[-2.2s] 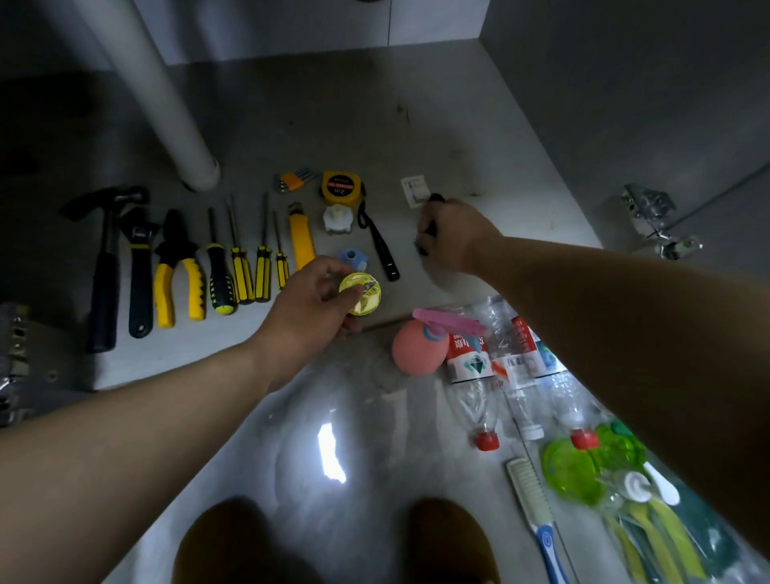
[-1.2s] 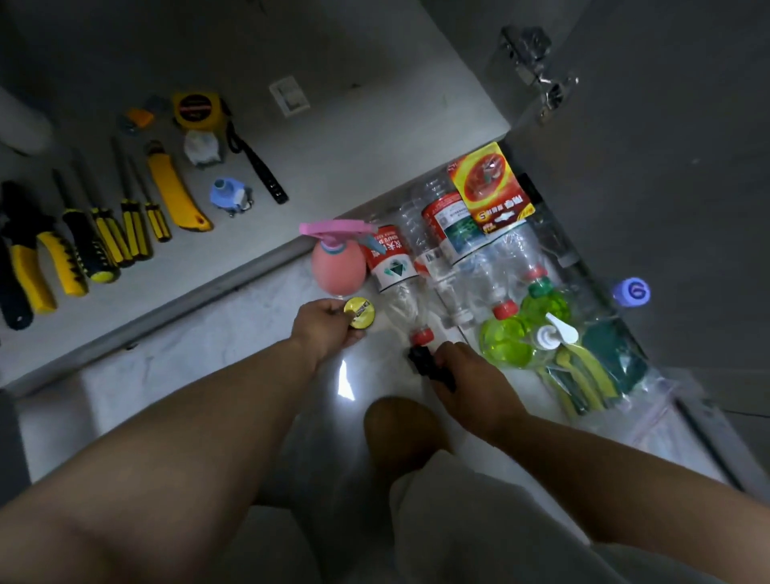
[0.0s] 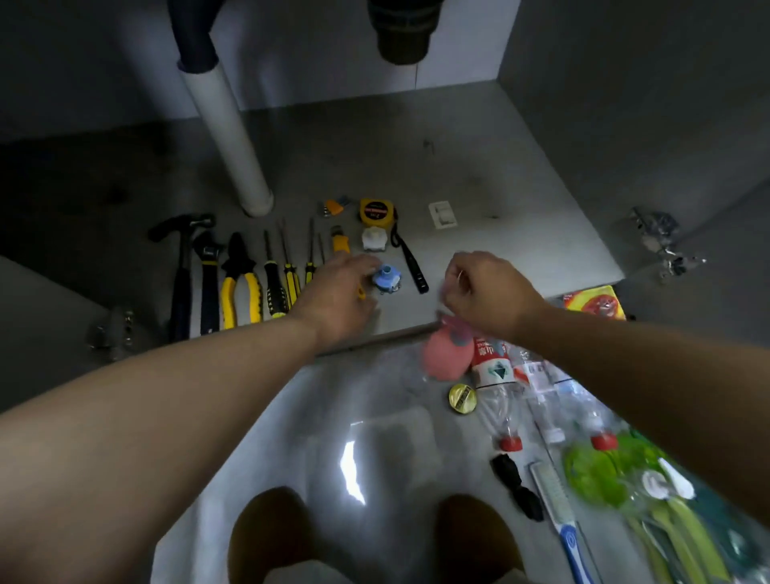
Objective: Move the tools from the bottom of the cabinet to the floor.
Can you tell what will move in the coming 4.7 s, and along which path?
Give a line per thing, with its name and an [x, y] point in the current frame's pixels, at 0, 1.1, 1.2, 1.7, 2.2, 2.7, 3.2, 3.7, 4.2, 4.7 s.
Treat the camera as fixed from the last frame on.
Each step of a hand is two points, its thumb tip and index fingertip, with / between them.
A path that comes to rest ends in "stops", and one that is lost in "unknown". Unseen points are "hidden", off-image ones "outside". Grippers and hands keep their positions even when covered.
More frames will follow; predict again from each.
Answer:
blue plastic fitting: [386, 278] [349, 404] [334, 437] [352, 419] [417, 422] [448, 432] stops
black voltage tester pen: [413, 266] [393, 349] [396, 396] [392, 379] stops
white plastic fitting: [374, 238] [374, 238] [374, 238] [374, 238] [374, 238] [374, 238] [374, 238] [380, 258] [386, 280] [365, 409]
yellow tape measure: [377, 212] [377, 212] [377, 212] [377, 212] [377, 212] [377, 212] [377, 212] [377, 212] [380, 228] [372, 254]
left hand: [370, 297]/[381, 262] [352, 421]/[360, 389] [339, 457]/[348, 431] [356, 437]/[360, 409] [415, 428]/[409, 414] [382, 412]/[388, 407] [403, 334]/[402, 324] [371, 272]/[384, 237] [390, 288]/[390, 270] [377, 420]/[375, 402]
right hand: [449, 289]/[452, 287] [411, 375]/[417, 379] [414, 426]/[420, 424] [411, 420]/[420, 395] [405, 434]/[416, 419] [454, 447]/[445, 405] [432, 333]/[417, 335] [397, 234]/[390, 201] [386, 251]/[375, 209] [399, 275]/[393, 237]

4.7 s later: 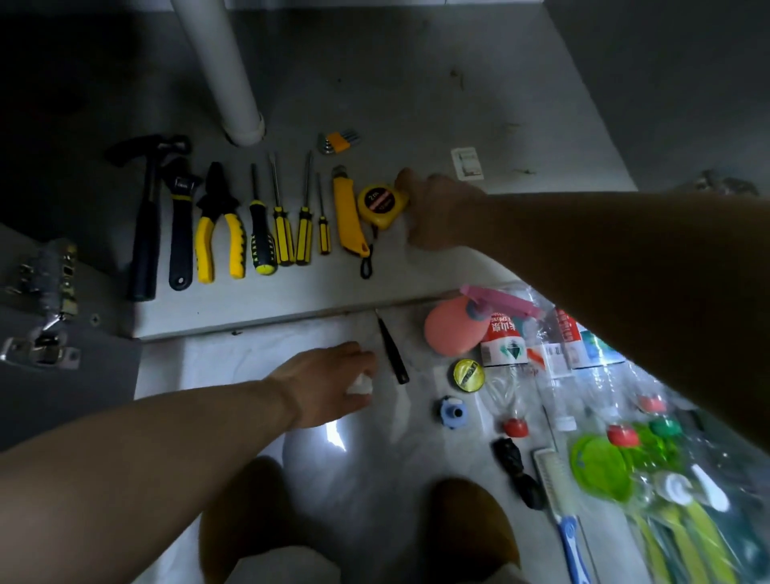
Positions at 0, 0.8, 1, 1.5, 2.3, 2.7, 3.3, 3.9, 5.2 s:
black voltage tester pen: [392, 349] [392, 349] [392, 349] [392, 349] [392, 349] [392, 349] [403, 357] hidden [419, 375]
white plastic fitting: [360, 384] [367, 393] [386, 407] [417, 423] stops
yellow tape measure: [380, 205] [403, 207] [418, 265] [436, 401] [404, 328] [401, 323] [400, 329] [402, 323] [409, 330]
left hand: [373, 397]/[372, 377] [374, 411]/[379, 387] [388, 425]/[398, 399] [398, 377]/[398, 386] [406, 329]/[387, 325] [402, 355]/[372, 344] [393, 359]/[381, 324] [357, 364]/[360, 368] [386, 400]/[395, 380]
right hand: [412, 232]/[407, 185] [382, 228]/[401, 193] [400, 286]/[415, 254] [413, 421]/[429, 395] [453, 396]/[448, 376] [463, 386]/[460, 380] [461, 395]/[450, 380] [416, 403]/[401, 340] [473, 402]/[462, 387]

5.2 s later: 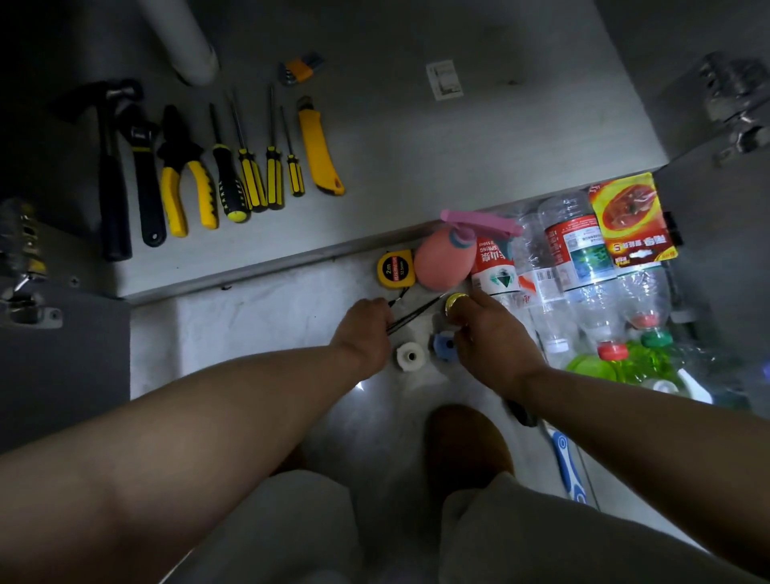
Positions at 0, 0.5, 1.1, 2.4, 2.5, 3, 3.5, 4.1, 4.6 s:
black voltage tester pen: [413, 314] [398, 320] [412, 304] stops
yellow utility knife: [318, 148] [318, 148] [318, 148] [376, 115] [386, 128] [496, 373] [485, 375] [478, 354] [473, 402]
hex key set in orange holder: [300, 69] [300, 69] [300, 69] [340, 123] [349, 136] [371, 315] [363, 340] [417, 323] [418, 324]
left hand: [378, 338]/[387, 319] [330, 308]/[345, 288] [252, 220]/[268, 164] [334, 124]/[329, 127] [346, 136]/[336, 146] [379, 319]/[361, 315] [358, 345]/[352, 339] [409, 318]/[419, 309] [387, 319]/[406, 312]
right hand: [463, 332]/[452, 319] [428, 328]/[414, 329] [322, 184]/[302, 151] [380, 140]/[385, 134] [394, 154]/[400, 146] [516, 403]/[516, 377] [490, 394]/[505, 363] [474, 377]/[469, 382] [468, 357]/[456, 355]

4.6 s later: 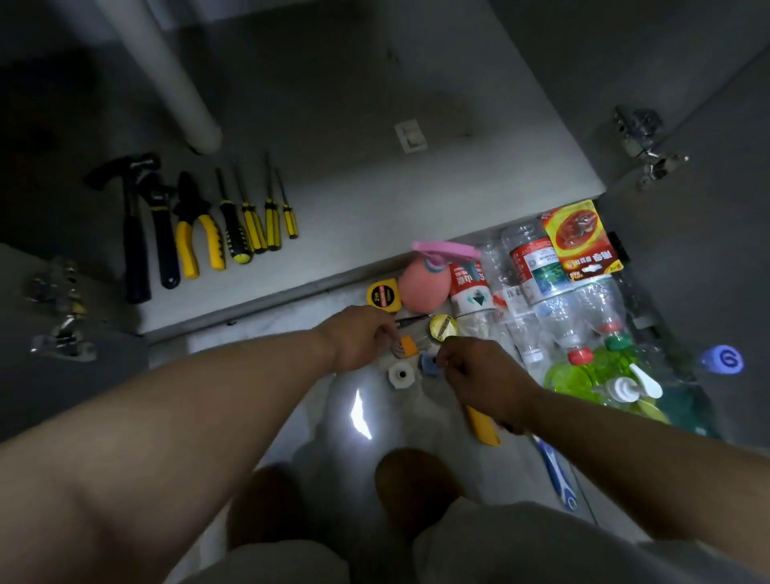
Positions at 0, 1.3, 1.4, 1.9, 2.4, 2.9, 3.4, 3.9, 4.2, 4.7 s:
black-handled claw hammer: [132, 226] [124, 212] [127, 212] [265, 241] [328, 399] [335, 383] [327, 384] stops
adjustable wrench: [162, 231] [162, 231] [162, 231] [162, 231] [162, 231] [172, 252] [272, 388] [307, 412] [306, 405] [306, 405]
left hand: [376, 339]/[393, 333] [151, 243]/[150, 240] [154, 244]/[160, 237] [176, 252]/[187, 238] [174, 268]/[149, 256] [193, 288]/[193, 287] [285, 426]/[268, 422] [311, 447]/[313, 432] [303, 435]/[306, 432] [206, 247]/[188, 222]
right hand: [449, 368]/[439, 368] [276, 262]/[256, 253] [256, 249]/[240, 248] [250, 199]/[248, 219] [288, 384]/[315, 395] [320, 365]/[335, 359] [333, 354]/[335, 365] [344, 368]/[354, 379] [348, 372]/[358, 378] [286, 246]/[271, 226]

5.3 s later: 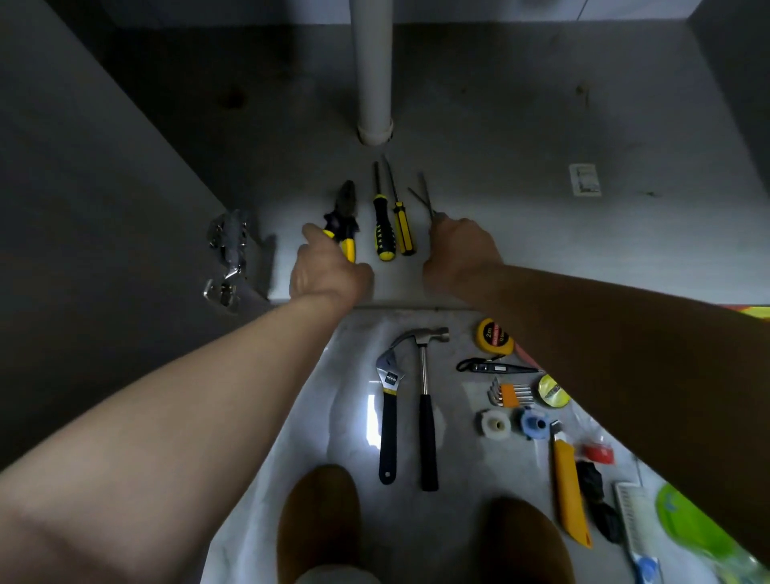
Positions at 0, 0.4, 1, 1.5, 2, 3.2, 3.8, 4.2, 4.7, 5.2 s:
yellow-handled pliers: [342, 232] [368, 363] [308, 373] [322, 438] stops
screwdriver with thick black dotted grip: [383, 219] [383, 219] [383, 219] [383, 219] [384, 216] hidden [352, 410] stops
long yellow striped screwdriver: [401, 214] [401, 214] [401, 214] [401, 214] [401, 214] [401, 214] [413, 224] [439, 392] [460, 418] [459, 411]
long yellow striped screwdriver: [431, 214] [424, 346] [452, 405] [444, 429] stops
small yellow screwdriver: [420, 200] [446, 224] [446, 224] [446, 224] [439, 220] [406, 415] [409, 420] stops
left hand: [364, 267]/[324, 242] [380, 395]/[357, 377] [327, 406]/[291, 388] [363, 322]/[354, 312] [383, 243]/[375, 241] [360, 338]/[351, 334] [412, 252]/[402, 238] [430, 417]/[421, 412] [395, 389]/[398, 387] [465, 411]/[454, 404]
right hand: [439, 255]/[438, 229] [418, 379]/[419, 369] [447, 428]/[448, 424] [423, 330]/[429, 342] [459, 251]/[449, 231] [416, 407]/[412, 378] [448, 333]/[448, 344] [428, 380]/[438, 398] [457, 404]/[465, 401] [537, 426]/[539, 432]

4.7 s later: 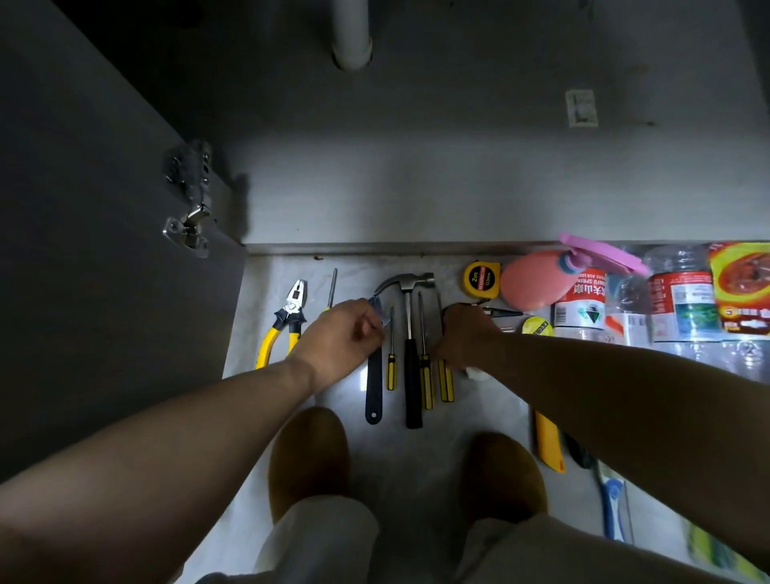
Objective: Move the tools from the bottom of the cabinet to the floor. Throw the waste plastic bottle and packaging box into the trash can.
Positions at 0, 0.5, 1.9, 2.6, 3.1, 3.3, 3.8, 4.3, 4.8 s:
red and yellow packaging box: [741, 287] [741, 287] outside [689, 177] [718, 198] outside hidden hidden hidden
large clear bottle with red label and cap: [685, 311] [685, 311] [685, 311] [688, 312] [716, 308] outside hidden outside outside
left hand: [379, 334]/[382, 331] [447, 351]/[437, 346] [726, 260]/[751, 266] [715, 194]/[700, 175] [730, 218]/[731, 193] outside unknown
right hand: [441, 348]/[449, 345] [517, 364]/[520, 370] outside [689, 344]/[749, 326] [711, 338]/outside outside unknown

